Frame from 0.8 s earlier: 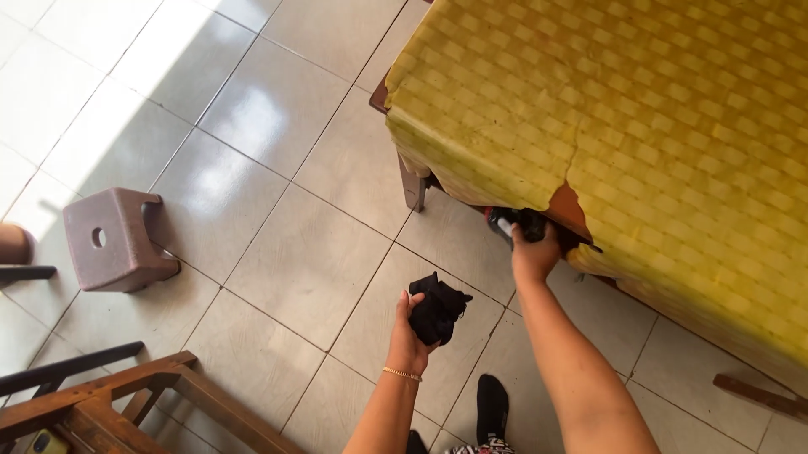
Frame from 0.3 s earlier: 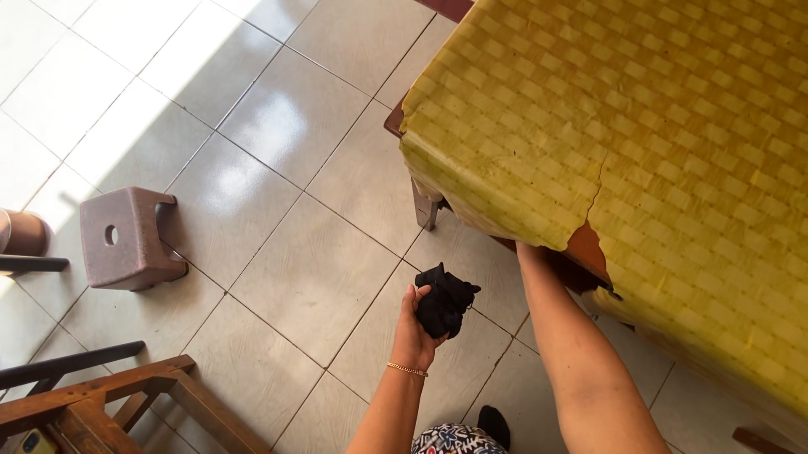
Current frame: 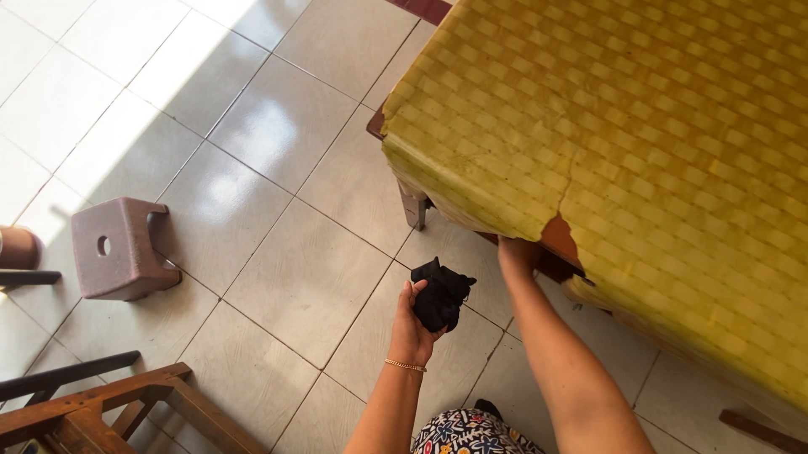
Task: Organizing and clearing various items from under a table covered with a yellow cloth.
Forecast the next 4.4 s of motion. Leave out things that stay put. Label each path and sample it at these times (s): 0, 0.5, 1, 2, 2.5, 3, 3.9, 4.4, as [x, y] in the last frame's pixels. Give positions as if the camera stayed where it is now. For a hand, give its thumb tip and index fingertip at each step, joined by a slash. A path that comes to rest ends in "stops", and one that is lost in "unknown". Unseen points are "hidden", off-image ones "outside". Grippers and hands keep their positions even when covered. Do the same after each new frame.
black crumpled cloth: [441, 295] [505, 334] [648, 376] [691, 364] [704, 360] [688, 363] [685, 387] outside
low table with yellow cover: [638, 151] [638, 151] [638, 151] outside outside [805, 203] outside [773, 197]
left hand: [407, 283]/[428, 282] [480, 320]/[501, 322] [555, 253]/[527, 246] [554, 230]/[541, 231] [556, 233]/[540, 234] [547, 231]/[532, 236] [695, 338]/[611, 298] outside
right hand: [501, 223]/[512, 217] [515, 320]/[520, 302] [763, 362]/[676, 337] [795, 339]/[725, 325] [803, 331]/[744, 321] [776, 332]/[719, 326] [758, 338]/[700, 338] outside

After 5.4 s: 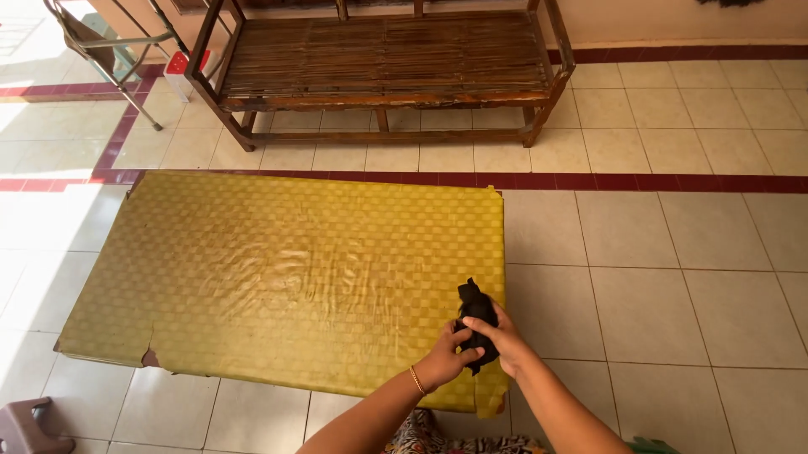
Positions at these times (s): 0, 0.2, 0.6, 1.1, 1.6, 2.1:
black crumpled cloth: [476, 325] [512, 297] [551, 249] [532, 187] [512, 138] [480, 89]
left hand: [479, 350]/[474, 332] [500, 307]/[504, 294] [531, 258]/[529, 248] [516, 204]/[512, 198] [495, 152]/[497, 151] [460, 127]/[457, 128]
right hand: [466, 319]/[473, 296] [519, 281]/[509, 278] [555, 233]/[544, 232] [532, 173]/[518, 175] [510, 126]/[499, 127] [475, 80]/[466, 87]

